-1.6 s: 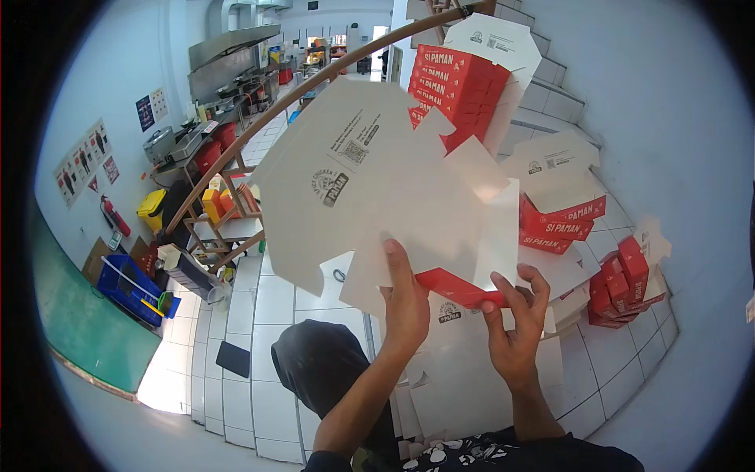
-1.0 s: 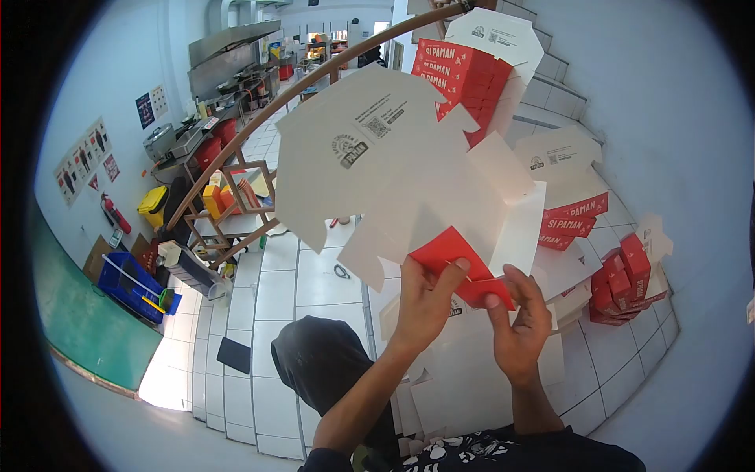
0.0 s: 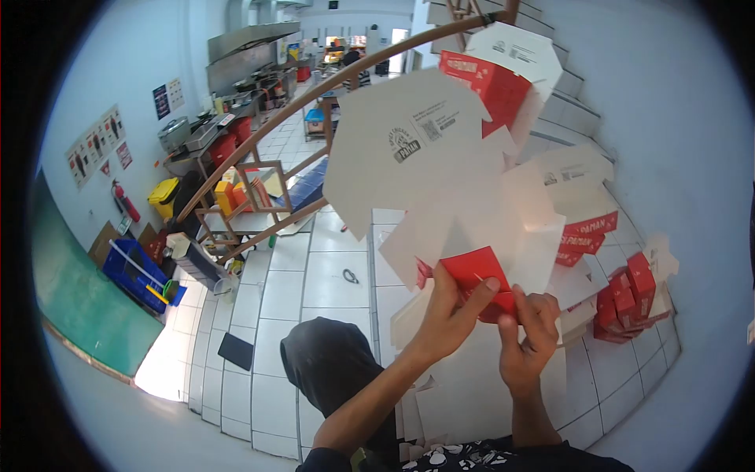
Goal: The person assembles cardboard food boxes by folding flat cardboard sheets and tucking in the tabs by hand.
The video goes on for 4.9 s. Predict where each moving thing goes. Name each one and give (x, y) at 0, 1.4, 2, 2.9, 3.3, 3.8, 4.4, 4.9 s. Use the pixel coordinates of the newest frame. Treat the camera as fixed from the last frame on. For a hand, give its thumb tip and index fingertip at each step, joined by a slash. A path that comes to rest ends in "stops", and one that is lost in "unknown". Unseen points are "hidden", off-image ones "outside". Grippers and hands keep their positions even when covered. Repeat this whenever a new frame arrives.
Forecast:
red and white cardboard food box: (460, 206) (512, 217) (480, 238) (467, 235) (457, 232) (479, 206) (483, 219) (479, 225)
left hand: (490, 278)/(472, 268) (466, 316)/(449, 217) (455, 277)/(456, 237) (436, 282)/(389, 227) (413, 274)/(378, 225) (332, 250)/(386, 209) (361, 232)/(405, 227) (368, 234)/(385, 226)
right hand: (500, 317)/(513, 290) (479, 335)/(471, 258) (478, 283)/(472, 223) (449, 262)/(450, 241) (449, 278)/(456, 264) (484, 298)/(454, 281) (571, 269)/(621, 226) (554, 309)/(566, 280)

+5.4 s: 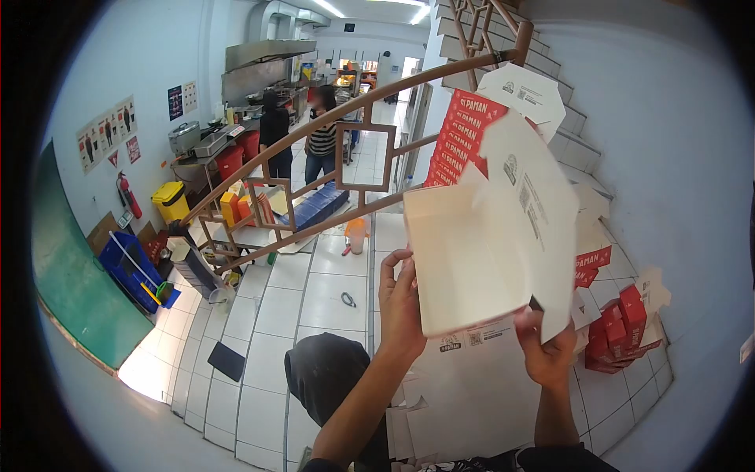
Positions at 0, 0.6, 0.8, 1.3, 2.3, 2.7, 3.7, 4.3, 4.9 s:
red and white cardboard food box: (490, 242) (509, 242) (509, 243) (497, 241) (477, 219) (523, 278) (530, 277) (514, 268) (535, 297)
left hand: (412, 263)/(408, 248) (470, 283)/(438, 259) (472, 288)/(429, 262) (484, 299)/(434, 256) (437, 272)/(380, 250) (507, 338)/(478, 299) (478, 296)/(470, 266) (473, 308)/(464, 253) (491, 313)/(473, 261)
right hand: (520, 328)/(519, 315) (512, 300)/(526, 287) (512, 299)/(534, 284) (490, 301)/(500, 287) (502, 349)/(513, 297) (600, 290)/(567, 243) (497, 310)/(500, 292) (505, 294)/(511, 272) (488, 328)/(498, 304)

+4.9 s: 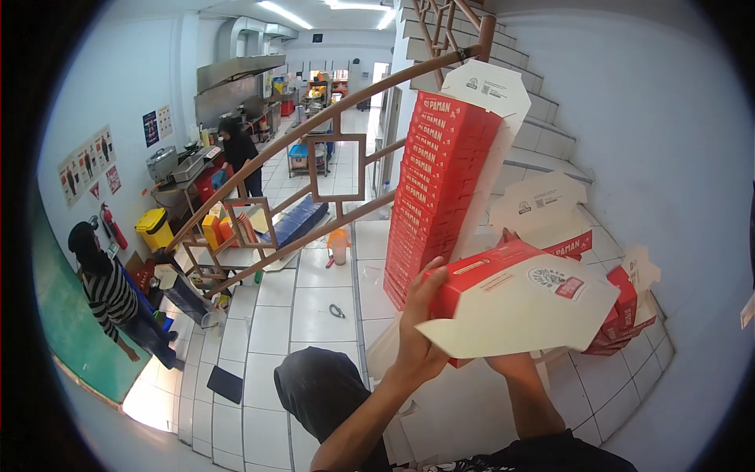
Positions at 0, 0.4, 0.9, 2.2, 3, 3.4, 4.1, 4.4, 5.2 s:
red and white cardboard food box: (507, 295) (471, 268) (552, 189) (465, 238) stops
red and white cardboard food box: (466, 395) (466, 395) (466, 395) (469, 374) (453, 380) (519, 343) (451, 338) (422, 316) (448, 291)
left hand: (465, 315)/(439, 265) (421, 283)/(396, 255) (409, 272)/(398, 248) (399, 272)/(399, 261) (398, 275)/(394, 263) (395, 277)/(385, 259) (480, 333)/(485, 293) (454, 305)/(457, 281) (445, 304)/(451, 311)
right hand: (467, 329)/(473, 304) (567, 275)/(586, 252) (602, 210)/(598, 208) (544, 356)/(548, 348) (588, 329)/(588, 316) (650, 306)/(649, 298) (582, 295)/(578, 282) (581, 300)/(571, 279) (543, 319)/(546, 323)

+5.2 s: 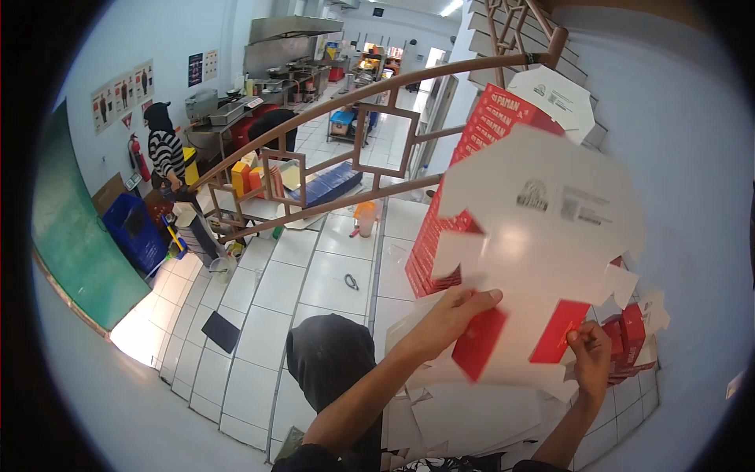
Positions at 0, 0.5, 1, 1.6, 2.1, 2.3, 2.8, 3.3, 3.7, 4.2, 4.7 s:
red and white cardboard food box: (531, 277) (488, 245) (524, 261) (484, 239) (489, 243) (495, 246) (481, 242) (475, 245) (480, 246) (524, 251) (470, 204)
left hand: (494, 295)/(493, 303) (439, 251)/(459, 251) (491, 284)/(504, 279) (463, 268)/(479, 275) (482, 277)/(482, 275) (508, 302)/(488, 265) (494, 294)/(481, 274) (504, 305)/(487, 276) (489, 280)/(464, 245) (501, 380)/(498, 250) (454, 298)/(400, 223)
right hand: (571, 331)/(571, 336) (535, 346)/(526, 326) (529, 335)/(536, 315) (514, 339)/(532, 317) (510, 341)/(521, 317) (508, 338)/(524, 311) (529, 331)/(543, 316) (517, 330)/(534, 308) (555, 338)/(583, 304) (532, 376)/(530, 368) (469, 308)/(452, 282)

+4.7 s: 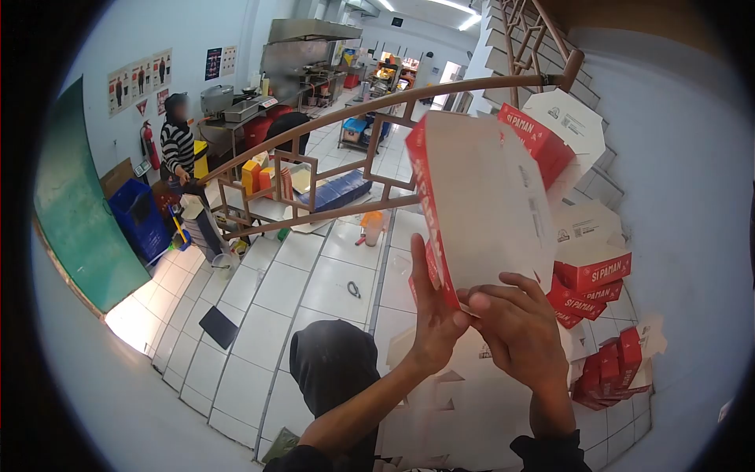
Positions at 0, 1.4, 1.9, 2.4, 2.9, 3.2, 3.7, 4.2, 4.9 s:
red and white cardboard food box: (484, 224) (551, 331) (548, 329) (543, 323) (540, 324) (539, 327) (532, 321) (530, 320) (529, 315)
left hand: (463, 313)/(413, 238) (518, 351)/(512, 293) (520, 351)/(516, 292) (521, 351)/(511, 292) (518, 350)/(510, 294) (515, 352)/(514, 298) (504, 345)/(503, 289) (499, 339)/(495, 285) (496, 334)/(493, 280)
right hand: (475, 324)/(462, 298) (538, 339)/(548, 314) (539, 333)/(546, 317) (536, 330)/(543, 318) (538, 327)/(553, 298) (535, 318)/(541, 296) (529, 316)/(540, 299) (532, 323)/(536, 327) (527, 328)/(537, 334)

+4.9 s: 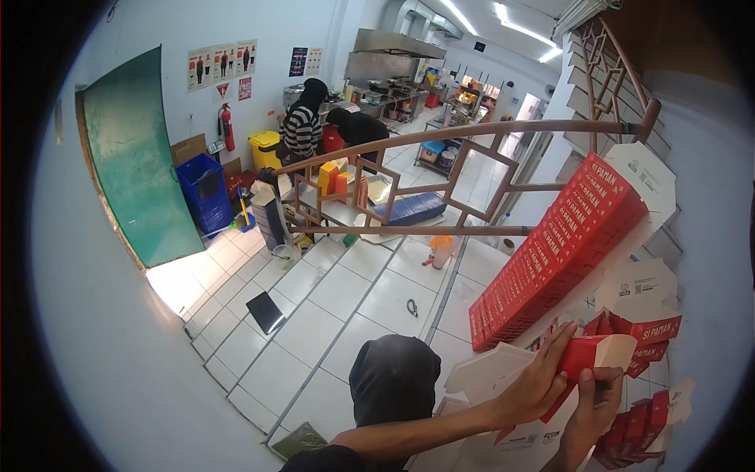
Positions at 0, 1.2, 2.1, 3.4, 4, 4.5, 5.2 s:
red and white cardboard food box: (592, 360) (589, 316) (586, 310) (620, 305) (616, 313) (604, 311) (604, 306)
left hand: (559, 373)/(569, 323) (515, 295)/(540, 299) (505, 292)/(530, 301) (537, 315)/(550, 288) (571, 355)/(545, 298) (566, 364)/(551, 302) (546, 311)/(530, 286)
right hand: (588, 371)/(594, 378) (553, 399)/(537, 388) (656, 367)/(672, 359) (597, 378)/(611, 364) (586, 370)/(598, 356) (578, 367)/(587, 352) (610, 380)/(626, 356)

